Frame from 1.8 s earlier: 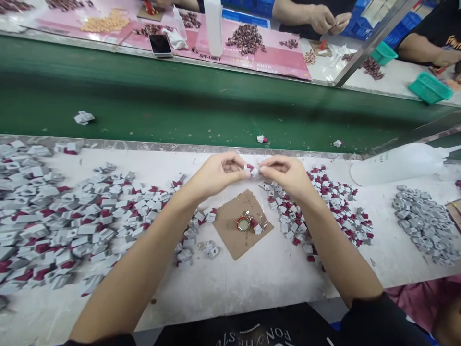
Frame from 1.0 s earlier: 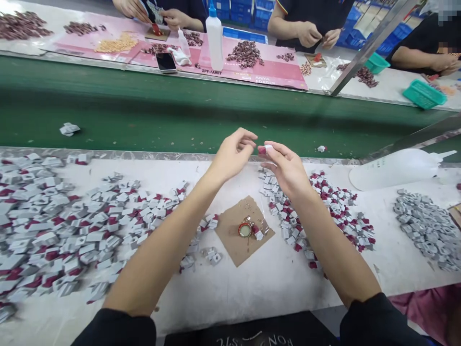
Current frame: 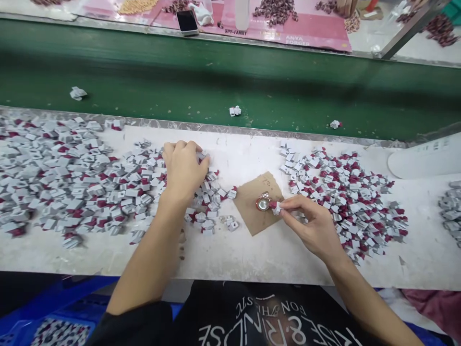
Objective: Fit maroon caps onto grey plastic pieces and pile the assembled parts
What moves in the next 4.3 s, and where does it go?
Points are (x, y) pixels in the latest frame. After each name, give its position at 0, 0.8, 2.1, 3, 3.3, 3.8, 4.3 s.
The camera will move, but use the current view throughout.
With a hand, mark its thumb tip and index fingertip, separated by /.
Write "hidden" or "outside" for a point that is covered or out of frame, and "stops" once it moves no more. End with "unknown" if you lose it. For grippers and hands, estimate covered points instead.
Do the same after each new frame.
grey piece with maroon cap: (275, 207) (273, 206) (295, 180) (262, 115) (270, 113) (198, 110) (198, 110)
small grey plastic piece: (202, 157) (250, 166) (286, 177) hidden hidden hidden hidden
grey piece with maroon cap: (335, 124) (335, 124) (335, 124) (289, 113) (304, 118) (285, 160) (286, 202)
left hand: (217, 154)/(204, 154) (253, 172)/(251, 165) (293, 186)/(291, 180) (259, 120)/(256, 118) (267, 118)/(266, 113) (278, 165)/(282, 164) (217, 171)/(216, 161)
right hand: (281, 210)/(280, 210) (277, 209)/(277, 212) (296, 183)/(301, 184) (284, 111)/(290, 112) (306, 118)/(302, 115) (283, 163)/(283, 161) (288, 202)/(283, 200)

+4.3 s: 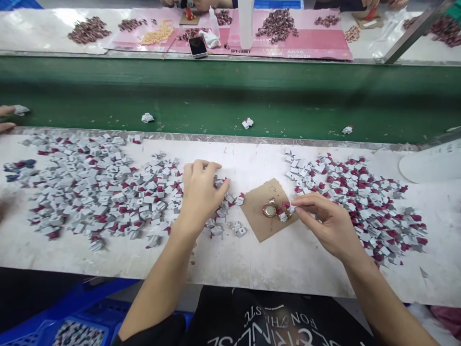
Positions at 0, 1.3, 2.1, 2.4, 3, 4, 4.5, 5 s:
grey piece with maroon cap: (291, 208) (297, 207) (285, 210) (282, 210) (284, 208) (298, 173) (293, 182) (218, 134)
small grey plastic piece: hidden (287, 151) (249, 174) (251, 178) (257, 179) (277, 172) (280, 181) hidden
left hand: (225, 178)/(223, 169) (280, 152)/(289, 153) (250, 177)/(254, 174) (249, 181)/(253, 181) (272, 188)/(260, 176) (285, 179)/(280, 170) (290, 189)/(285, 182) (231, 154)/(226, 149)
right hand: (294, 207)/(289, 205) (297, 211)/(292, 212) (289, 213)/(284, 214) (287, 213)/(281, 214) (288, 212)/(284, 213) (297, 177)/(295, 172) (291, 184)/(288, 180) (248, 135)/(240, 131)

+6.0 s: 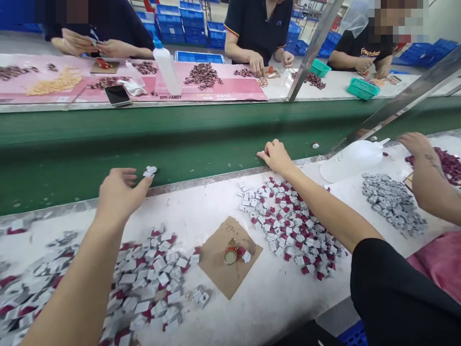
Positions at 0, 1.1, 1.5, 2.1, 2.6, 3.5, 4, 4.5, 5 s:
grey piece with maroon cap: hidden hidden (294, 233) (277, 255) (237, 297) (225, 294) (229, 285) stops
small grey plastic piece: hidden hidden hidden (239, 209) (222, 252) (214, 267) (215, 259) (237, 241) (238, 245)
left hand: (156, 177)/(138, 176) (185, 243)/(185, 234) (233, 200)/(240, 193) (238, 214)/(235, 209) (223, 252)/(228, 243) (220, 272)/(218, 263) (222, 263)/(220, 256) (244, 246)/(244, 238) (247, 250)/(248, 243)
right hand: (259, 152)/(264, 153) (303, 201)/(308, 204) (288, 215)/(289, 210) (271, 235)/(274, 228) (248, 259)/(253, 246) (246, 265)/(243, 267) (246, 263)/(243, 265) (255, 245)/(259, 238) (247, 250)/(251, 244)

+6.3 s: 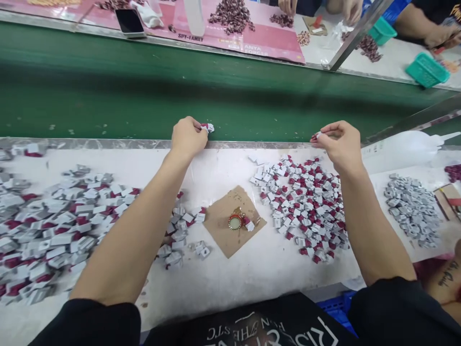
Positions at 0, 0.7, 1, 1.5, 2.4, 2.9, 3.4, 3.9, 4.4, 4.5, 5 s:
grey piece with maroon cap: (207, 128) (178, 134) stops
grey piece with maroon cap: (316, 137) (287, 191) (273, 216) (243, 243) (237, 241) (252, 223) (253, 219) (260, 211) (227, 125) (223, 121) (203, 123)
small grey plastic piece: hidden (249, 156) (243, 178) (222, 197) (221, 189) (247, 198) (248, 199) (252, 196) hidden hidden hidden
grey piece with maroon cap: hidden hidden hidden (343, 153) (343, 153) (343, 153) (343, 153) (343, 153) (333, 126) (333, 126) (319, 131)
left hand: (205, 136)/(202, 130) (250, 159)/(251, 160) (249, 179)/(250, 179) (225, 195)/(225, 187) (228, 195)/(227, 190) (254, 203)/(253, 196) (256, 204)/(254, 199) (258, 203)/(258, 197) (229, 131)/(220, 128) (225, 126)/(217, 123) (208, 131)/(202, 125)
right hand: (316, 139)/(320, 134) (288, 186)/(288, 181) (273, 209)/(274, 203) (255, 229)/(251, 226) (252, 231)/(242, 235) (263, 204)/(267, 198) (261, 205)/(262, 199) (259, 204)/(258, 197) (318, 134)/(321, 128) (324, 123)/(330, 120) (317, 125)/(321, 125)

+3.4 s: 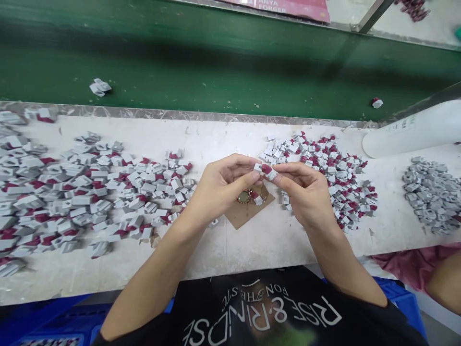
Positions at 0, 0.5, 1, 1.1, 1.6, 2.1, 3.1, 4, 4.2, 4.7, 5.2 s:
grey piece with maroon cap: (268, 171) (273, 166) (236, 90) (232, 86) (210, 89) (132, 93) stops
grey piece with maroon cap: (377, 103) (377, 103) (357, 95) (355, 98) (337, 105) (307, 119) (257, 201) (240, 205) (240, 205) (249, 198) (280, 165)
small grey plastic piece: hidden hidden hidden hidden hidden hidden (249, 151) (232, 150) (233, 151) (238, 155) (258, 162)
left hand: (266, 172)/(264, 169) (268, 172)/(268, 167) (238, 101)/(229, 96) (234, 95)/(225, 90) (215, 101)/(209, 93) (247, 158)/(259, 153) (247, 154)/(253, 150) (229, 156)/(237, 149) (230, 156)/(236, 154) (238, 160)/(243, 156) (267, 169)/(265, 162)
right hand: (271, 174)/(272, 169) (268, 174)/(268, 168) (336, 108)/(340, 101) (344, 96)/(351, 93) (335, 100)/(340, 99) (305, 124)/(311, 117) (264, 194)/(267, 193) (250, 199)/(254, 199) (250, 198)/(255, 200) (262, 190)/(264, 193) (292, 154)/(286, 158)

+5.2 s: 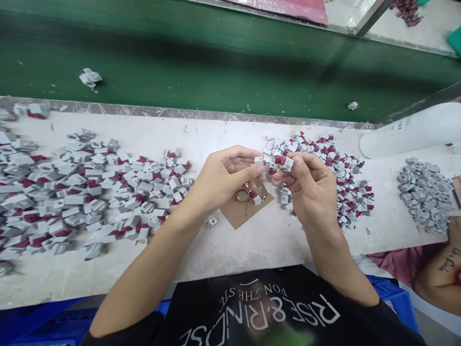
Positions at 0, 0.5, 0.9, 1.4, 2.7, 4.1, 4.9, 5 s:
grey piece with maroon cap: (284, 162) (283, 162) (280, 164) (277, 164) (146, 89) stops
small grey plastic piece: (259, 161) (266, 164) (268, 164) (267, 165) hidden hidden hidden hidden
grey piece with maroon cap: (353, 106) (353, 106) (353, 106) (353, 106) (288, 114) (263, 200) (253, 202) (252, 201)
small grey plastic piece: hidden hidden hidden hidden hidden (253, 144) (232, 167) (233, 166)
left hand: (267, 168)/(265, 162) (274, 170)/(271, 162) (276, 172)/(274, 164) (278, 172)/(270, 167) (259, 112)/(261, 104) (256, 146)/(259, 139) (242, 169)/(243, 163) (242, 169)/(241, 160)
right hand: (293, 153)/(287, 157) (291, 154)/(284, 157) (288, 155)/(283, 160) (280, 158)/(275, 165) (289, 119)/(293, 116) (265, 203)/(263, 200) (257, 203)/(254, 203) (257, 204)/(253, 203)

